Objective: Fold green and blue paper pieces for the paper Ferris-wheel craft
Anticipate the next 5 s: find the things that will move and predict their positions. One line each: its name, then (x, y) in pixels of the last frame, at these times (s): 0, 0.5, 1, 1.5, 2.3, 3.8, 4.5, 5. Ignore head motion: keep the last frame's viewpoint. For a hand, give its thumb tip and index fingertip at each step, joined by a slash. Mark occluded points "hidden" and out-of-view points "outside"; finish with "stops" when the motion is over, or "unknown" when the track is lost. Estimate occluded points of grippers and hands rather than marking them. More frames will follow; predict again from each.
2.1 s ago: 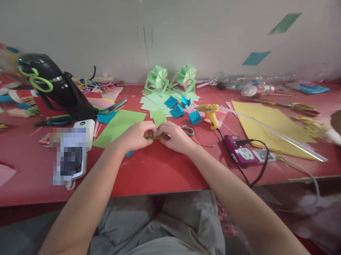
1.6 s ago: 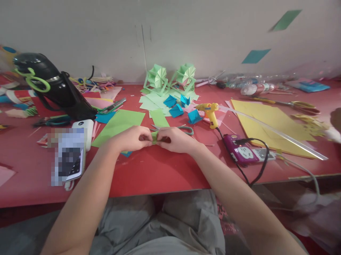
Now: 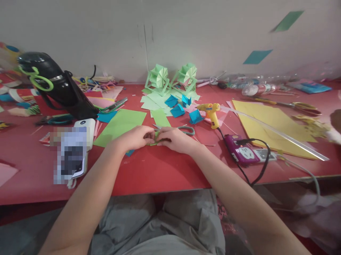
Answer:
small folded green paper piece: (156, 140) (157, 137) (160, 130) (161, 129) (160, 130) (164, 122) (165, 125) (164, 127)
left hand: (154, 141)/(153, 142) (153, 141)/(154, 139) (157, 128)/(157, 127) (160, 129)/(161, 129) (155, 125)/(155, 130) (161, 126)/(163, 124) (160, 126)/(164, 117) (161, 123)/(161, 122)
right hand: (159, 144)/(156, 145) (161, 136)/(157, 140) (163, 127)/(160, 129) (164, 126)/(163, 131) (161, 127)/(164, 131) (166, 127)/(172, 132) (169, 121)/(167, 124) (167, 122)/(162, 126)

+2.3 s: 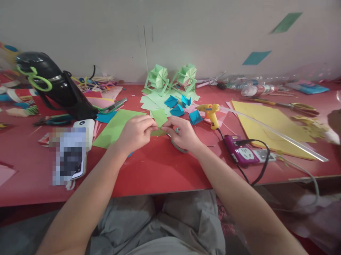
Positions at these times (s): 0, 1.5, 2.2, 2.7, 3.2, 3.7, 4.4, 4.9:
small folded green paper piece: (159, 131) (164, 123) (164, 125) (164, 127) (165, 133) (166, 133) (167, 135) (169, 126)
left hand: (155, 126)/(155, 131) (161, 127)/(162, 125) (160, 126)/(164, 118) (161, 124)/(161, 122) (162, 128)/(160, 131) (161, 130)/(160, 133) (161, 133)/(161, 135) (165, 127)/(161, 124)
right hand: (161, 128)/(164, 132) (165, 128)/(172, 132) (169, 121)/(166, 124) (167, 123)/(161, 127) (164, 125)/(161, 128) (164, 125)/(163, 128) (163, 126)/(164, 131) (170, 115)/(169, 121)

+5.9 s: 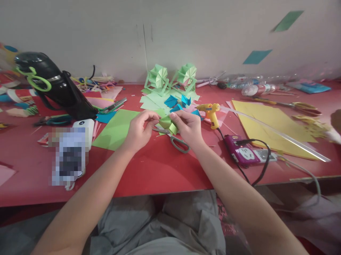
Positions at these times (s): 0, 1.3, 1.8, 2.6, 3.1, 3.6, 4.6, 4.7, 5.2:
small folded green paper piece: (167, 124) (162, 123) (163, 124) (161, 125) (160, 125) (160, 118) (161, 121) stops
left hand: (158, 119)/(159, 122) (160, 120)/(161, 122) (160, 123)/(162, 123) (155, 119)/(151, 114) (157, 121)/(157, 124) (156, 117)/(150, 110) (160, 123)/(162, 116) (161, 123)/(163, 117) (160, 121)/(162, 121)
right hand: (170, 114)/(169, 120) (164, 123)/(165, 126) (165, 122)/(166, 124) (166, 122)/(167, 123) (163, 123)/(165, 117) (163, 122)/(167, 120) (163, 123)/(166, 123) stops

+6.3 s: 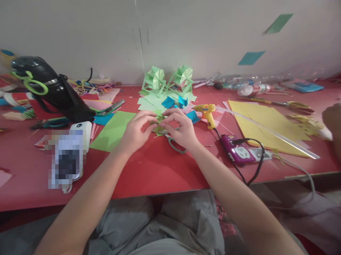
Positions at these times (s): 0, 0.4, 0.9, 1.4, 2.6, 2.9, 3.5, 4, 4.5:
small folded green paper piece: (159, 123) (158, 120) (157, 121) (161, 128) (161, 140) (162, 140) (163, 136) (164, 131) (162, 129)
left hand: (157, 124)/(158, 123) (155, 122)/(157, 123) (150, 120)/(153, 123) (156, 125)/(155, 129) (158, 135)/(158, 137) (158, 139)/(156, 142) (157, 133)/(154, 137) (160, 129)/(157, 131) (156, 128)/(154, 132)
right hand: (161, 123)/(162, 125) (160, 125)/(163, 126) (162, 124)/(162, 123) (163, 122)/(162, 124) (156, 133)/(160, 136) (156, 132)/(161, 135) (159, 126)/(162, 131) (163, 120)/(166, 126) (166, 118)/(164, 126)

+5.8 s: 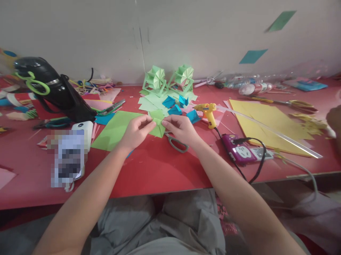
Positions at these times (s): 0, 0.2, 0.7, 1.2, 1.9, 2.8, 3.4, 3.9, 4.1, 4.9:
small folded green paper piece: (158, 128) (158, 131) (156, 134) (167, 113) (169, 106) stops
large green paper sheet: (117, 130) (117, 130) (117, 130) (117, 130) (118, 132) (160, 133) (153, 135) (148, 118) (160, 109) (158, 129)
left hand: (158, 123)/(153, 127) (159, 123)/(156, 127) (160, 126)/(156, 129) (154, 119)/(156, 119) (132, 121)/(133, 119) (151, 121)/(148, 118) (151, 120)/(146, 115) (142, 114)/(141, 111) (140, 105)/(143, 109) (152, 118)/(149, 113)
right hand: (161, 122)/(163, 126) (159, 125)/(161, 129) (157, 131)/(163, 136) (172, 109)/(174, 122) (166, 114)/(162, 119) (171, 115)/(170, 114) (151, 156)/(144, 125) (165, 129)/(153, 119) (167, 115)/(162, 113) (163, 122)/(164, 115)

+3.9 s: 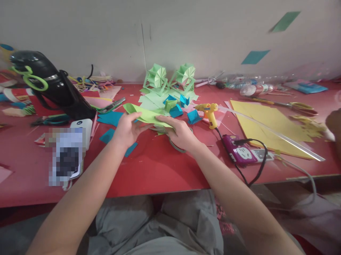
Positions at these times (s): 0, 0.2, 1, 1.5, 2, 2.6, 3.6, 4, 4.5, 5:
large green paper sheet: (149, 117) (162, 108) (159, 128) (161, 134) (160, 136) (159, 135) (159, 136) (162, 133) stops
left hand: (143, 112)/(141, 110) (141, 104)/(144, 107) (154, 117)/(150, 111) (158, 122)/(153, 114) (140, 110)/(137, 104) (136, 111)/(134, 103) (139, 108)/(133, 105) (134, 105)/(130, 103) (132, 103)/(129, 102) (132, 103)/(129, 102)
right hand: (166, 128)/(154, 118) (169, 115)/(164, 112) (164, 121)/(165, 114) (163, 122)/(165, 120) (160, 126)/(165, 125) (161, 125)/(165, 125) (161, 127)/(164, 126) (164, 121)/(167, 119) stops

